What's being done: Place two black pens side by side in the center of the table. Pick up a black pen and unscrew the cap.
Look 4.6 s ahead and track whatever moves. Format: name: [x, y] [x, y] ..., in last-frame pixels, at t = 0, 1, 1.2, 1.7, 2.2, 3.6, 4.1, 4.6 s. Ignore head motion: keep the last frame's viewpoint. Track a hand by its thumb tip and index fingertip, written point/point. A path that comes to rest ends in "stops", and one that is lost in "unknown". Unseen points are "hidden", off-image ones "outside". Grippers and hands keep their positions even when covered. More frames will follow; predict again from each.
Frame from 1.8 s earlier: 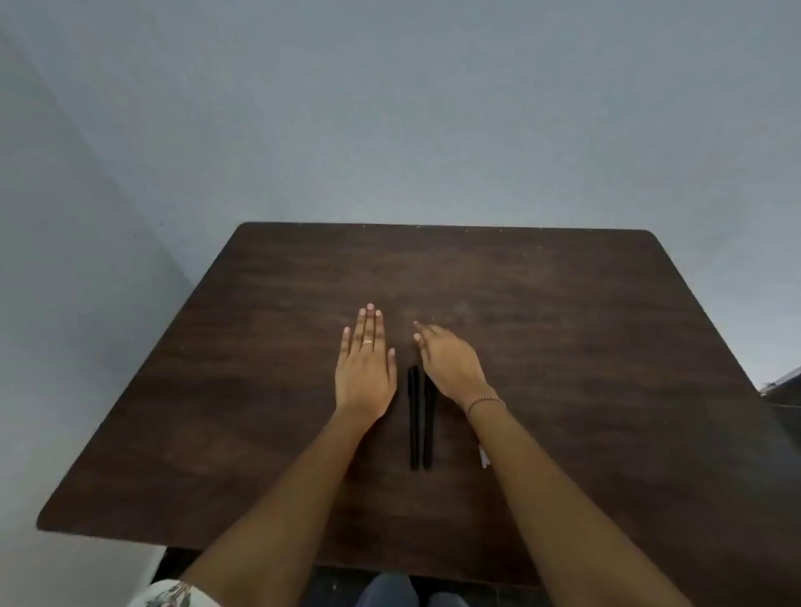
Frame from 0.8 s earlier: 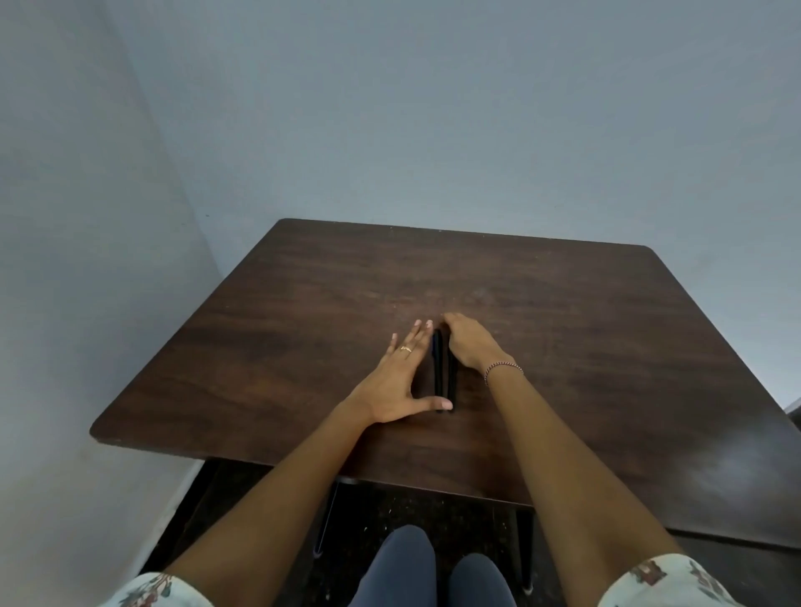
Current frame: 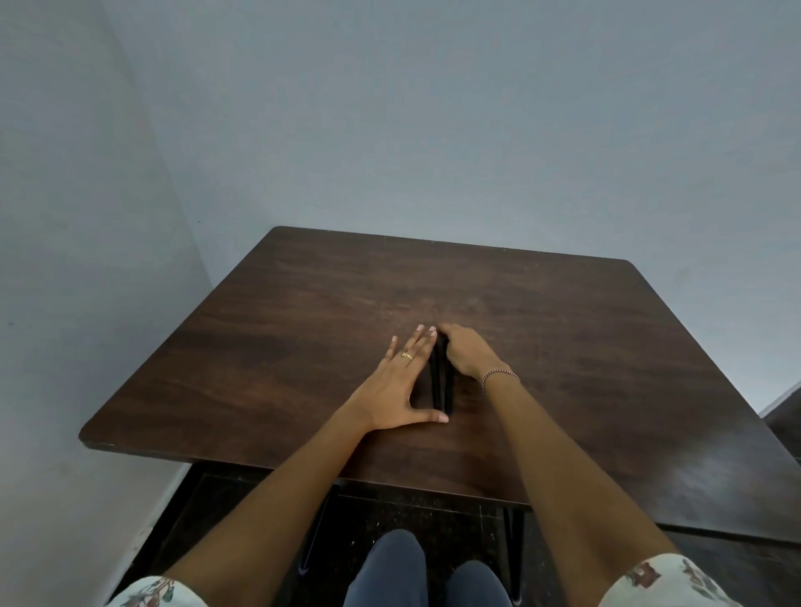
black pen barrel: [448, 378] [464, 367] [469, 365] [458, 365] [454, 364] [469, 360] [469, 361] [459, 361]
dark pen cap: [444, 345] [464, 318] [458, 322] [439, 337] [436, 338] [415, 343] [414, 353] hidden
left hand: [452, 415]/[435, 330] [453, 398]/[415, 316] [440, 330]/[430, 309] [438, 337]/[450, 335] [447, 346]/[458, 347] [423, 341]/[397, 324] [420, 348]/[406, 339] [427, 335]/[430, 318]
right hand: [450, 340]/[439, 337] [460, 330]/[466, 322] [459, 337]/[464, 332] [453, 361]/[454, 347] [452, 360]/[457, 355] [464, 361]/[466, 343] [464, 361]/[466, 338] [455, 363]/[453, 344]

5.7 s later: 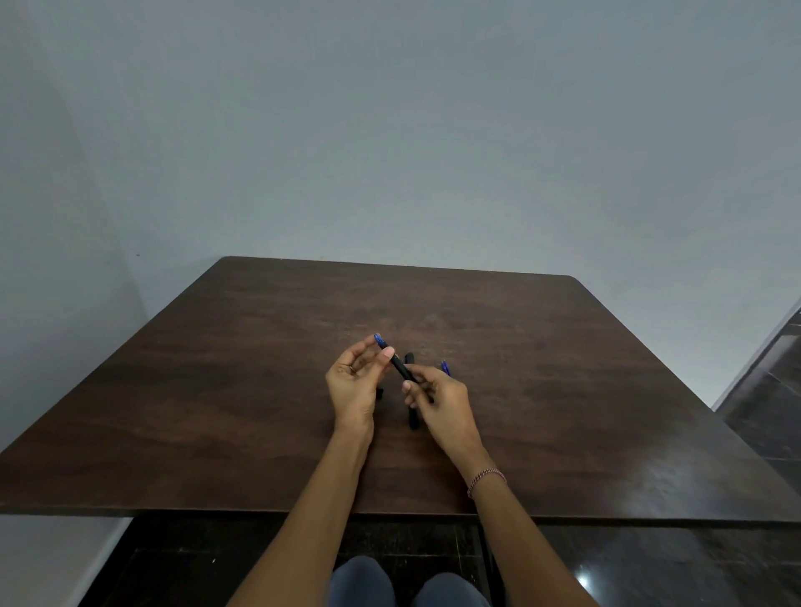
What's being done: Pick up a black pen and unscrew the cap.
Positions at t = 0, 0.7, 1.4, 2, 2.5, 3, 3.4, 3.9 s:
black pen barrel: [413, 379] [413, 379] [414, 382] [415, 370] [415, 387] [417, 394] stops
blue-tipped pen grip section: [383, 344] [386, 349] [383, 350] [396, 339] [392, 347] [401, 343] stops
left hand: [390, 352]/[378, 339] [391, 353]/[381, 341] [388, 351]/[386, 344] [392, 354]/[398, 335] [395, 350]/[397, 332] [392, 349]/[405, 340] [407, 353]/[406, 334] [398, 359]/[396, 331]
right hand: [409, 383]/[402, 367] [410, 378]/[401, 363] [410, 384]/[402, 366] [415, 378]/[410, 363] [412, 384]/[401, 375] [414, 382]/[399, 379] stops

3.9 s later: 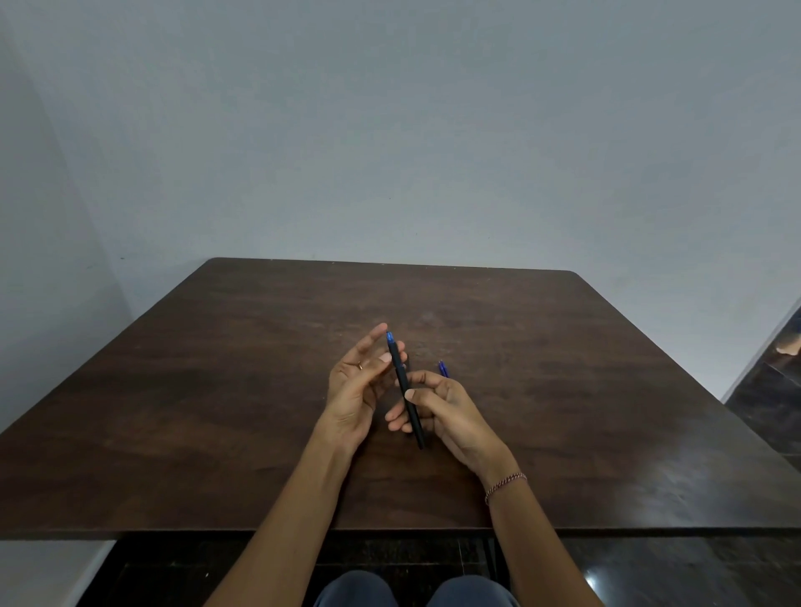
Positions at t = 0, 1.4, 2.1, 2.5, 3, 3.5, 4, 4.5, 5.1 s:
blue-tipped pen grip section: [393, 347] [389, 350] [389, 350] [389, 351] [386, 349] [387, 352] [376, 352] [363, 345] [355, 343]
dark ink cartridge: hidden hidden hidden hidden hidden hidden hidden [383, 371] [391, 351]
left hand: [391, 359]/[389, 330] [392, 359]/[380, 331] [392, 358]/[381, 330] [385, 358]/[394, 338] [392, 354]/[387, 333] [387, 353]/[386, 337] [377, 348]/[373, 335] [361, 343]/[357, 332] [354, 343]/[348, 334]
right hand: [403, 392]/[393, 384] [398, 395]/[392, 370] [394, 396]/[391, 372] [394, 397]/[391, 373] [394, 398]/[390, 370] [393, 398]/[389, 372] [390, 403]/[387, 377] [390, 407]/[388, 380] [394, 396]/[396, 365]

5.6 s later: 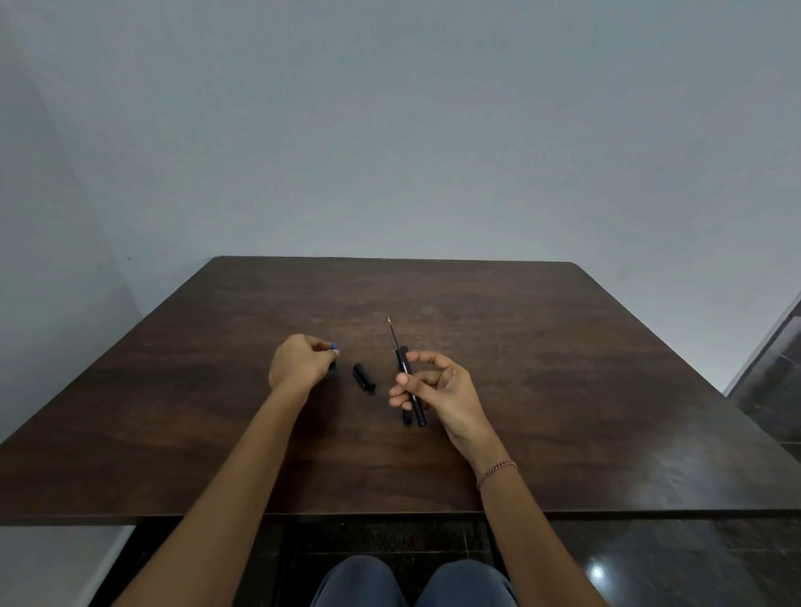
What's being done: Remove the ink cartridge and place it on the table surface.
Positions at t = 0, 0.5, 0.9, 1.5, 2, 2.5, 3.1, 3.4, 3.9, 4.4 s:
blue-tipped pen grip section: [333, 355] [334, 370] hidden hidden hidden hidden hidden [338, 371] stops
dark ink cartridge: [394, 335] [392, 332] [397, 329] [388, 336] [382, 338] [370, 340] [347, 338] [338, 341] [332, 339] [305, 358]
left hand: [332, 349]/[330, 345] [339, 352]/[323, 344] [388, 336]/[387, 330] [387, 346]/[386, 342] [387, 345]/[385, 343] [369, 334]/[367, 332] [339, 328]/[336, 327] [323, 328]/[322, 328] [315, 326]/[312, 329] [304, 334]/[302, 333]

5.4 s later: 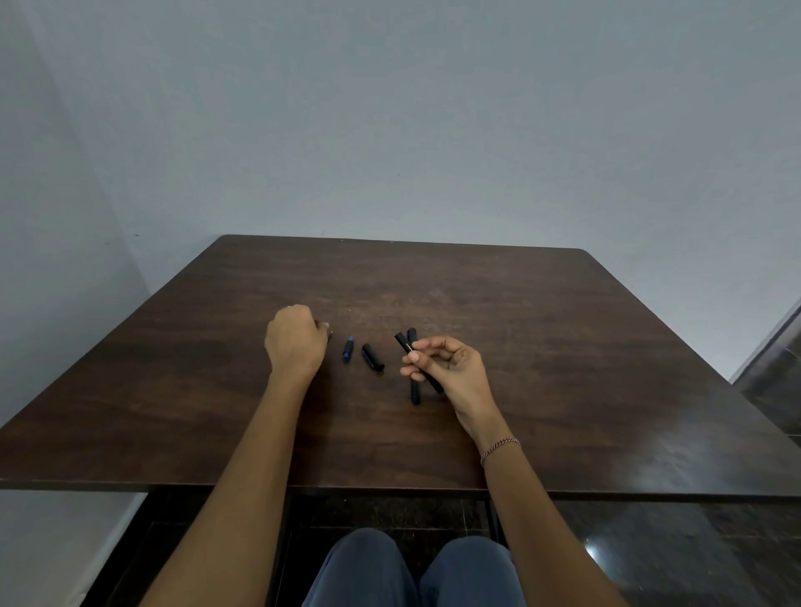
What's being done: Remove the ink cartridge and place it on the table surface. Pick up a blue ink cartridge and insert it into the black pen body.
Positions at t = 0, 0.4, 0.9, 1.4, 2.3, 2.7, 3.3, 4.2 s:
black pen barrel: [421, 363] [425, 360] [423, 356] [399, 344] stops
dark ink cartridge: [328, 335] [303, 366] stops
blue ink cartridge: hidden hidden hidden [460, 368] [460, 368] [460, 368] [470, 367] [467, 300]
left hand: [324, 322]/[313, 327] [390, 331]/[391, 336] [415, 339]/[412, 335] [396, 329]/[392, 322] [397, 331]/[391, 323] [397, 331]/[392, 322] [398, 332]/[392, 323] [406, 336]/[399, 324]
right hand: [410, 355]/[412, 347] [413, 356]/[423, 350] [414, 352]/[424, 344] [483, 317]/[481, 315] [458, 358]/[481, 361] [460, 354]/[485, 358] [472, 351]/[484, 355] [468, 292]/[469, 298]

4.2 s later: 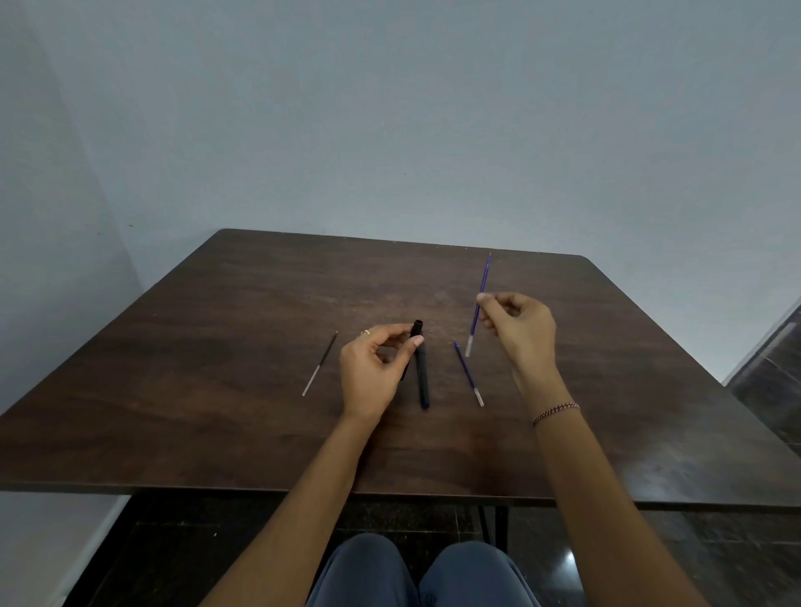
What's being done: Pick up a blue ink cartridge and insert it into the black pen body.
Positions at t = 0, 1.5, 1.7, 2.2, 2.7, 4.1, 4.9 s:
black pen barrel: [411, 347] [409, 353] [409, 353] [379, 335] [351, 328] [370, 328] [394, 342]
blue-tipped pen grip section: hidden hidden hidden hidden hidden [414, 298] [457, 302]
blue ink cartridge: [479, 304] [426, 303] [425, 312] [386, 295] [354, 290] [379, 288] [422, 310]
left hand: [418, 338]/[411, 326] [419, 342]/[413, 330] [416, 343]/[412, 330] [390, 322]/[382, 314] [356, 310]/[350, 306] [379, 315]/[372, 311] [411, 336]/[402, 327]
right hand: [481, 296]/[482, 301] [422, 312]/[427, 312] [418, 324]/[427, 321] [424, 305]/[428, 310] [382, 332]/[386, 331] [412, 305]/[418, 318] [454, 306]/[462, 301]

